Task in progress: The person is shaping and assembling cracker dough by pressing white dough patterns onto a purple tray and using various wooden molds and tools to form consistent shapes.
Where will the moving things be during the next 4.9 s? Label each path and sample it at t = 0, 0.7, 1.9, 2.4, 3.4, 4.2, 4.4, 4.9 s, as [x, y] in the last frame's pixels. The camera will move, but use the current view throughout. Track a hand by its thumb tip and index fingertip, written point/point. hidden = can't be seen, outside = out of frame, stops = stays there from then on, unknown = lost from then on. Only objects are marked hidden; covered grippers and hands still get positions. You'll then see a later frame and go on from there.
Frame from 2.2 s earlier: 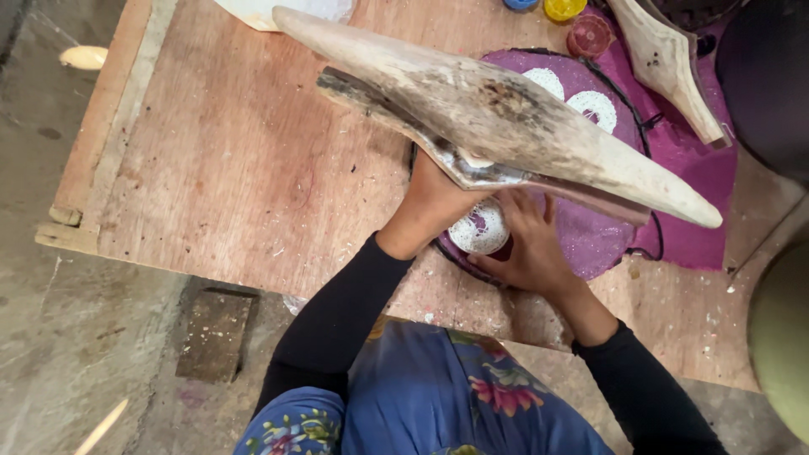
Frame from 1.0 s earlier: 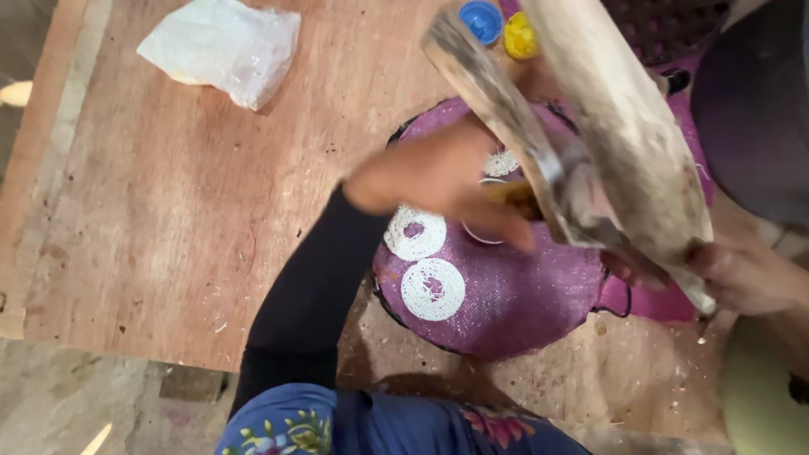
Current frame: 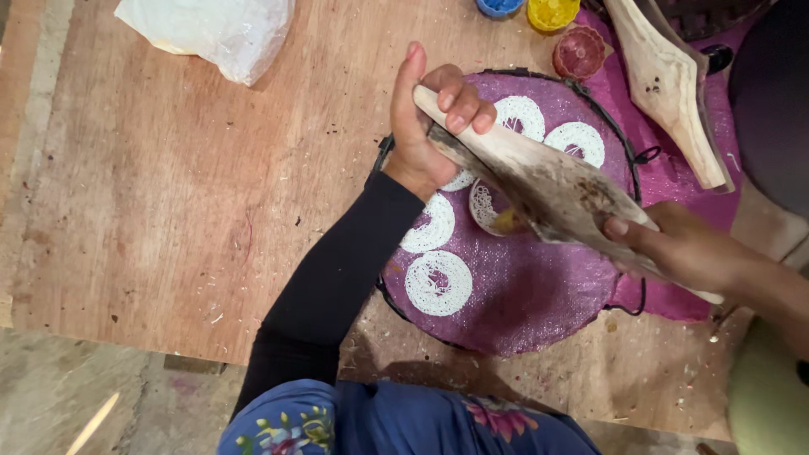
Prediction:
wooden press plunger with handle: [562, 192] [517, 180] [351, 168] [355, 169] [291, 186] [202, 245] [212, 283] [182, 405]
wooden press barrel with brass nozzle: [525, 221] [491, 207] [355, 222] [356, 221] [292, 236] [240, 285] [255, 318] [230, 421]
white plastic ring mold: [498, 207] [498, 207] [524, 178] [522, 180] [508, 264] stops
round purple tray: [506, 212] [506, 212] [506, 212] [506, 212] [510, 189] [602, 237] [801, 261] [796, 287]
left hand: [406, 43]/[434, 105] [372, 48]/[393, 100] [414, 196]/[359, 147] [416, 196]/[366, 150] [360, 204]/[300, 165] [283, 247]/[242, 229] [295, 273]/[260, 262] [255, 374]/[213, 366]
right hand: [607, 224]/[624, 260] [554, 220]/[584, 242] [517, 206]/[505, 175] [501, 224]/[559, 142] [630, 190]/[650, 178] [740, 304]/[741, 278] outside outside

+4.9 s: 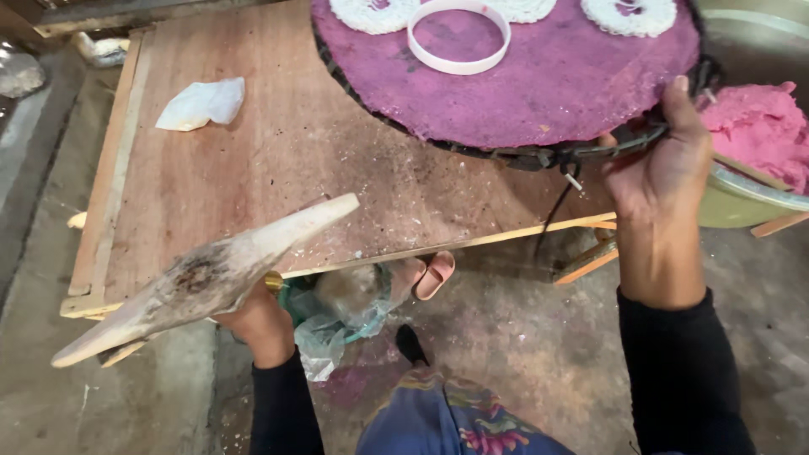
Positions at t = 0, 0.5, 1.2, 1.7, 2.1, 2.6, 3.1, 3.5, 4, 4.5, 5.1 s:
wooden press plunger with handle: [206, 276] [169, 291] [182, 289] [323, 187] [393, 146] outside outside outside outside [414, 17] [400, 12]
wooden press barrel with brass nozzle: [240, 298] [211, 314] [220, 315] [326, 216] [300, 130] [467, 79] [512, 25] [505, 50] [515, 63] [523, 73] [497, 77]
round purple tray: [506, 44] [498, 26] [496, 172] [469, 180] stops
left hand: [252, 257]/[225, 252] [228, 263]/[197, 263] [238, 261]/[202, 263] [353, 176]/[332, 157] [428, 158]/[430, 130] [443, 116]/[449, 84] [551, 39]/outside [444, 39]/[434, 7] unknown
right hand: [683, 73]/[652, 71] [744, 1]/[712, 6] [605, 174]/[593, 159] [571, 168]/[582, 167] [518, 77]/[516, 109] outside outside outside outside outside outside

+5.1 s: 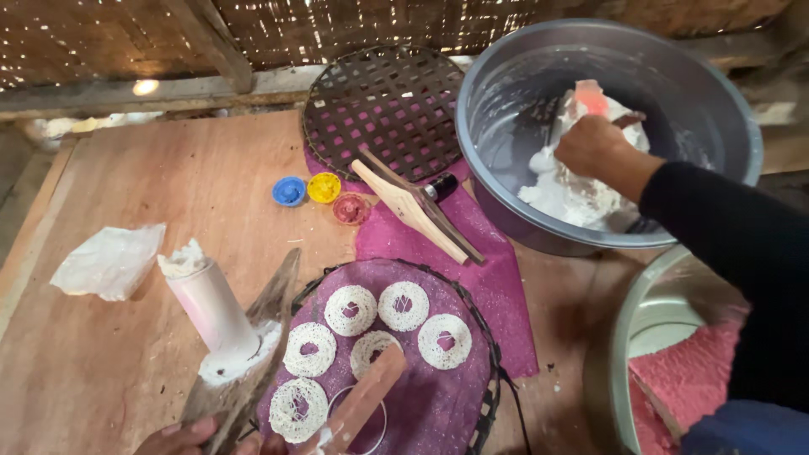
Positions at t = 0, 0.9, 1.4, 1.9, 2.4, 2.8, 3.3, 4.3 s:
wooden press plunger with handle: [231, 344] [219, 286] [202, 353] [146, 343] [156, 345] [158, 335] [253, 425] outside
wooden press barrel with brass nozzle: [354, 411] [273, 351] [276, 434] [212, 408] [218, 412] [222, 384] [90, 418] outside
long wooden dough spatula: [619, 124] [491, 315] outside outside outside outside [510, 314] [515, 352]
left hand: [256, 405]/[238, 397] [293, 355]/[265, 331] [281, 432]/[243, 397] [236, 381]/[194, 360] [254, 385]/[204, 355] [252, 378]/[206, 349] [162, 350]/[131, 326] outside
right hand: [580, 158]/[585, 158] [563, 357]/[541, 317] outside outside outside/[406, 445] outside [513, 286]/[536, 262] outside

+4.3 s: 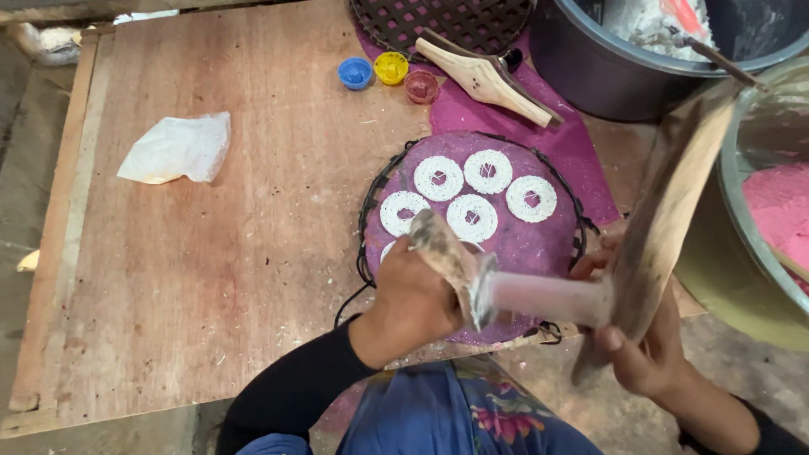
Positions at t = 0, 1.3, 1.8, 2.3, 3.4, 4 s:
wooden press plunger with handle: [638, 265] [523, 232] [504, 251] [523, 256] [555, 221] [397, 220]
wooden press barrel with brass nozzle: [461, 276] [494, 269] [479, 281] [498, 285] [500, 239] [382, 264]
white plastic ring mold: [452, 273] [452, 273] [452, 273] [452, 273] [452, 273] [472, 281]
left hand: [493, 302]/[486, 259] [364, 161]/[426, 169] [360, 172]/[395, 200] [395, 186]/[418, 211] [520, 283]/[524, 229] [441, 256]/[404, 221]
right hand: [608, 330]/[618, 242] [625, 269]/[591, 311] [584, 287]/[575, 291] [593, 290]/[621, 318] [642, 287]/[612, 309] [496, 321]/[471, 256]

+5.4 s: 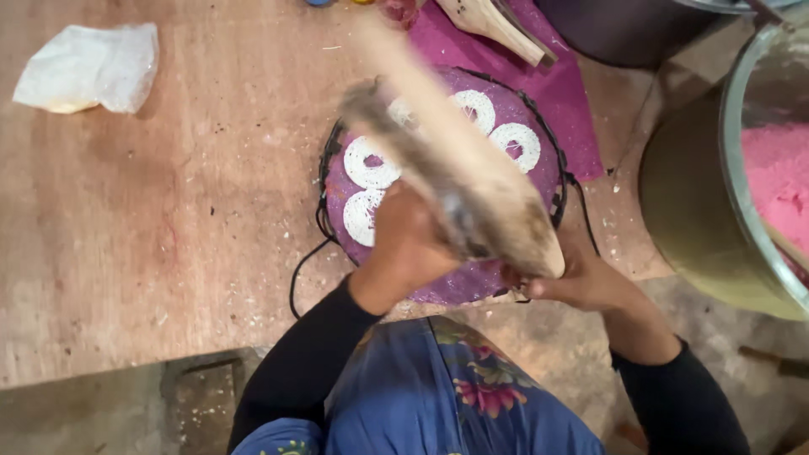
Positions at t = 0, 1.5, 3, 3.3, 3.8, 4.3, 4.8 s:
wooden press plunger with handle: [474, 177] [575, 143] [414, 223] [385, 225] [404, 221] [378, 193] [253, 236]
wooden press barrel with brass nozzle: [436, 209] [533, 169] [401, 258] [371, 254] [392, 253] [353, 235] [255, 284]
round purple tray: [442, 187] [382, 194] [395, 190] stops
left hand: [471, 223]/[459, 201] [395, 330]/[412, 304] [254, 189]/[292, 222] [203, 193]/[249, 223] [223, 192]/[275, 191] [397, 226]/[368, 188] [297, 246]/[241, 227]
right hand: [550, 277]/[532, 214] [570, 255]/[566, 237] [484, 243]/[527, 246] [451, 250]/[478, 238] [477, 242]/[522, 240] [450, 222]/[437, 202] [408, 276]/[364, 214]

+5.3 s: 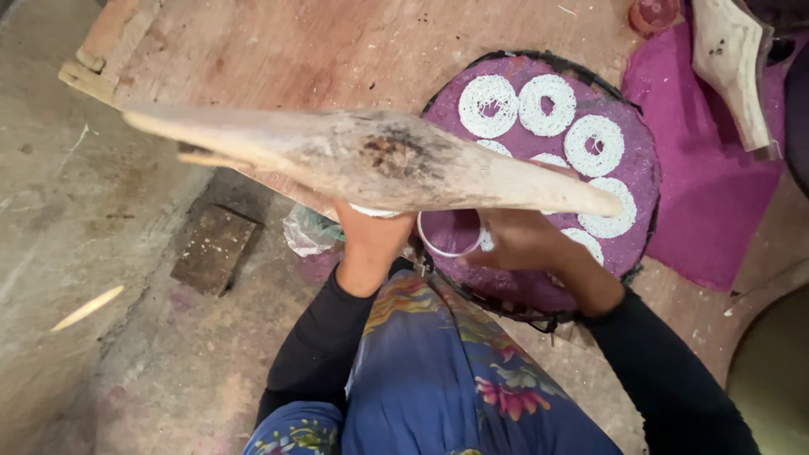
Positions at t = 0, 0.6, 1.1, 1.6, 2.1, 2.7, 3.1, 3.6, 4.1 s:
wooden press plunger with handle: [379, 158] [681, 301] outside outside outside outside outside outside outside
wooden press barrel with brass nozzle: [369, 206] [548, 223] [658, 242] [756, 259] outside outside outside [626, 127] [697, 105]
white plastic ring mold: [450, 227] [506, 252] stops
long wooden dough spatula: hidden hidden outside outside outside outside outside [699, 217] [685, 185]
left hand: [430, 188]/[384, 142] [642, 255]/[690, 216] [600, 252]/[602, 222] outside outside outside outside [699, 14]/outside [807, 145]/[783, 78]
right hand: [469, 258]/[463, 181] outside outside outside outside outside outside [723, 260]/[748, 191] [727, 247]/[735, 222]

